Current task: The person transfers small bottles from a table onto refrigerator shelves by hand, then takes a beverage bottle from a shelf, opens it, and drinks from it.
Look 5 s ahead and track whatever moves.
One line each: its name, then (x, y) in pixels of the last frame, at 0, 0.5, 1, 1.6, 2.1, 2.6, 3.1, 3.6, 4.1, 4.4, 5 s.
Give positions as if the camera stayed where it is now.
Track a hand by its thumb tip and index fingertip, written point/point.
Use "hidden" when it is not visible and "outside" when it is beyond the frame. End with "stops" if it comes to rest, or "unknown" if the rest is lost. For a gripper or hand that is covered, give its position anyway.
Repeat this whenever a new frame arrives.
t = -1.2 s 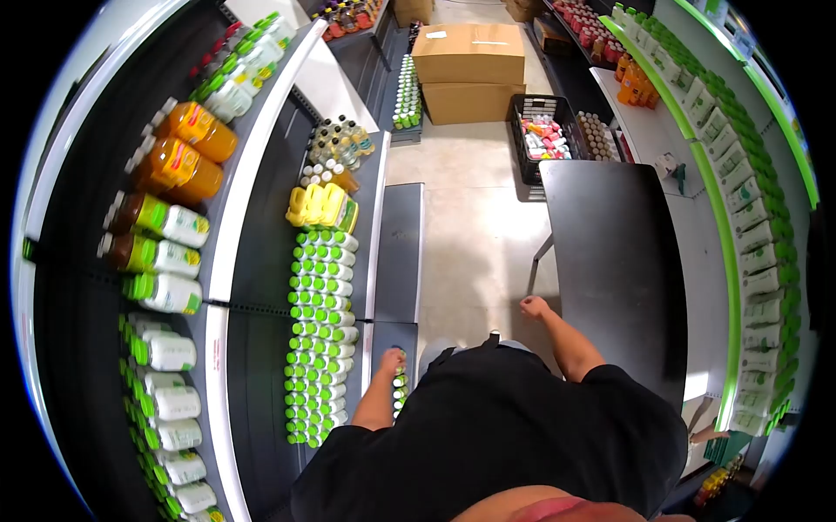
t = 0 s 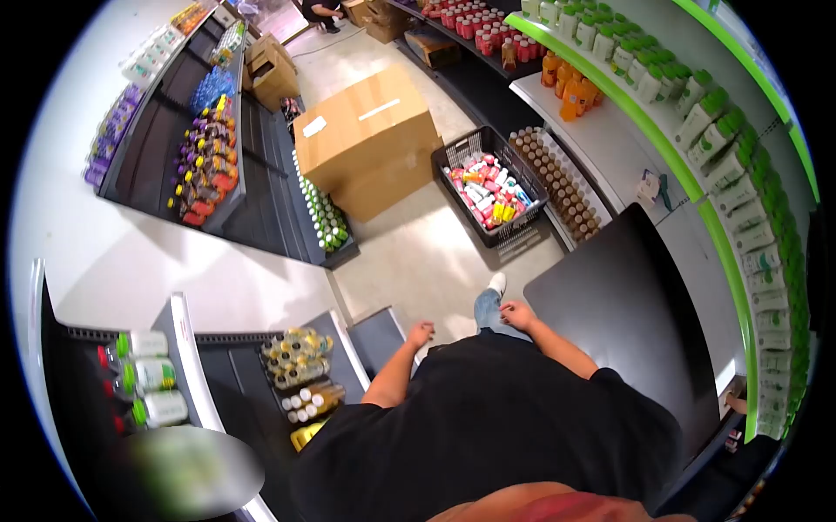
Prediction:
amber tea bottle with red label: (508, 54) (508, 54) (508, 54) (509, 52) (496, 62) (473, 69) (460, 31) (460, 33) (473, 56) (476, 73) (480, 84)
white bottle cap: hidden (508, 39) (508, 39) (509, 40) (490, 46) (474, 36) outside (459, 3) (479, 27) hidden hidden
left hand: (433, 327)/(433, 325) (417, 224)/(417, 226) (462, 104)/(464, 102) (511, 54)/(501, 45) (500, 61)/(496, 56) (472, 57)/(482, 61) (452, 19)/(474, 23) (452, 25)/(474, 25) (473, 54)/(482, 42) (474, 75)/(481, 61) (478, 85)/(485, 76)
right hand: (502, 306)/(499, 305) (542, 217)/(540, 219) (543, 249)/(541, 253) (464, 223)/(466, 228) (479, 191)/(480, 193) outside outside outside outside (491, 52)/(499, 66) (494, 62)/(502, 81)

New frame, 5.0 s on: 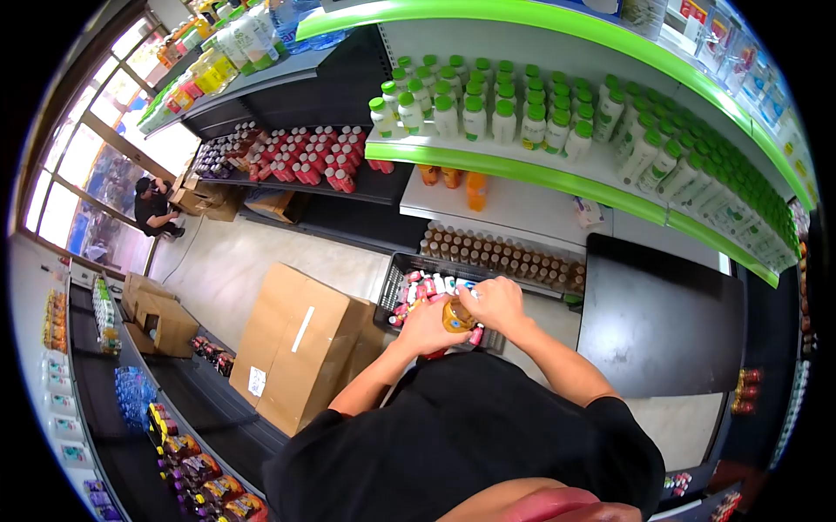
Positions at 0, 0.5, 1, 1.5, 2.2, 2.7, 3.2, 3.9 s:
amber tea bottle with red label: (457, 317) (468, 339) (488, 367) (494, 354) (492, 359) (473, 367) (483, 359) (506, 331)
white bottle cap: hidden hidden hidden hidden hidden (499, 341) (530, 319) (566, 293)
left hand: (471, 335)/(453, 302) (475, 349)/(456, 317) (481, 378)/(489, 351) (499, 365)/(488, 331) (492, 371)/(482, 343) (460, 362)/(485, 360) (477, 359)/(492, 339) (501, 337)/(510, 308)
right hand: (463, 289)/(482, 300) (469, 315)/(488, 320) (499, 348)/(514, 335) (497, 328)/(516, 334) (492, 335)/(511, 339) (485, 343)/(488, 330) (487, 342)/(486, 334) (550, 292)/(548, 287)

